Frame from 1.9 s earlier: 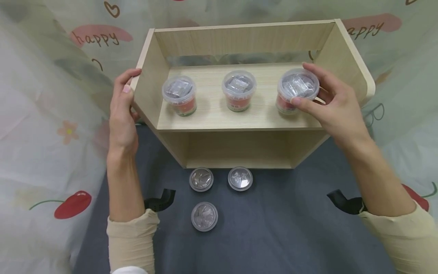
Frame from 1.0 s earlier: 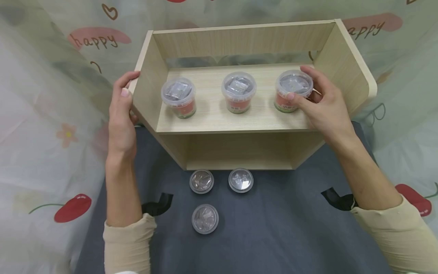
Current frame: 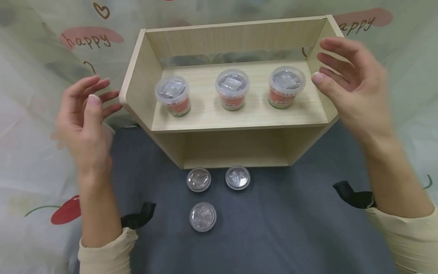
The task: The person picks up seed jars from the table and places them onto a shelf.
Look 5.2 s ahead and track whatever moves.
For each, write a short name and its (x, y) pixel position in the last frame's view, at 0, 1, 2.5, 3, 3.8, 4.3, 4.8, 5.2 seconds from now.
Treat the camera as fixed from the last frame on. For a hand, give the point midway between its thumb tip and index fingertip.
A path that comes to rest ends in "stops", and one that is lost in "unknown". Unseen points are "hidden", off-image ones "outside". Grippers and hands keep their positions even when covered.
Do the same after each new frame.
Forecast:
left hand: (103, 90) (153, 151) (193, 190) (200, 200) (207, 209) (210, 214) stops
right hand: (317, 64) (362, 64) (351, 75) stops

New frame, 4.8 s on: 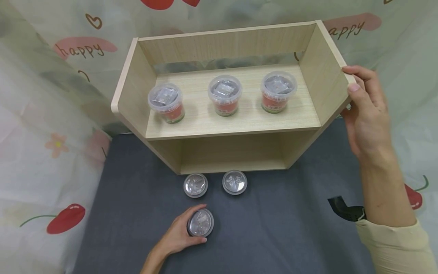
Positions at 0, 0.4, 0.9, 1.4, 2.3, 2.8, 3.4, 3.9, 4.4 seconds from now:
clear lidded seed jar with red label: (201, 223) (201, 221) (201, 220) (202, 214) (200, 191) (199, 178) (199, 165) (198, 159) (198, 159)
left hand: (206, 219) (208, 218) (208, 216) (208, 211) (203, 189) (202, 176) (199, 163) (199, 156) (199, 156)

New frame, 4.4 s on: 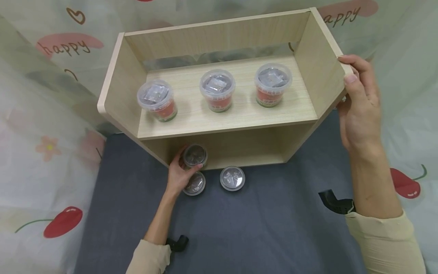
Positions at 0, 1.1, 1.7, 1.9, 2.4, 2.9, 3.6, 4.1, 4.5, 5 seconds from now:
clear lidded seed jar with red label: (194, 183) (194, 183) (194, 183) (194, 183) (194, 183) (193, 183) (193, 183) (193, 189) (196, 187) (201, 178)
left hand: (195, 154) (193, 157) (190, 157) (190, 160) (189, 172) (193, 178) (194, 181) (195, 186) (198, 184) (202, 175)

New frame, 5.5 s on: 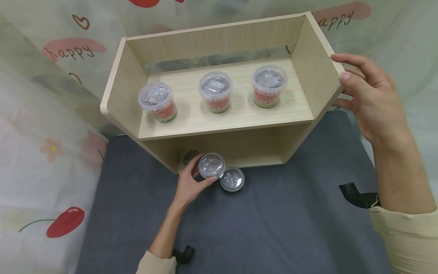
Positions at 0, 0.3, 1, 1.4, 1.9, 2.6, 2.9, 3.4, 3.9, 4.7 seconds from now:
clear lidded seed jar with red label: (211, 167) (214, 161) (225, 153) (227, 153) stops
left hand: (210, 164) (215, 159) (224, 150) (226, 150) (226, 153) (225, 154) (225, 155) (223, 157) (220, 166) (224, 176)

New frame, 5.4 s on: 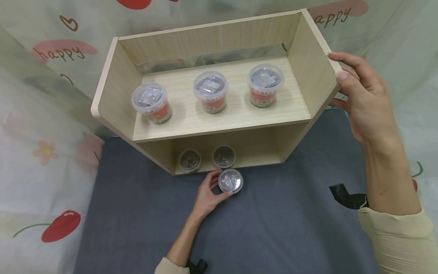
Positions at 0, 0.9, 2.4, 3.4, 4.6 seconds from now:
clear lidded seed jar with red label: (231, 181) (238, 183) (262, 161) (264, 154) (263, 153)
left hand: (226, 179) (236, 180) (259, 160) (261, 152) (259, 149)

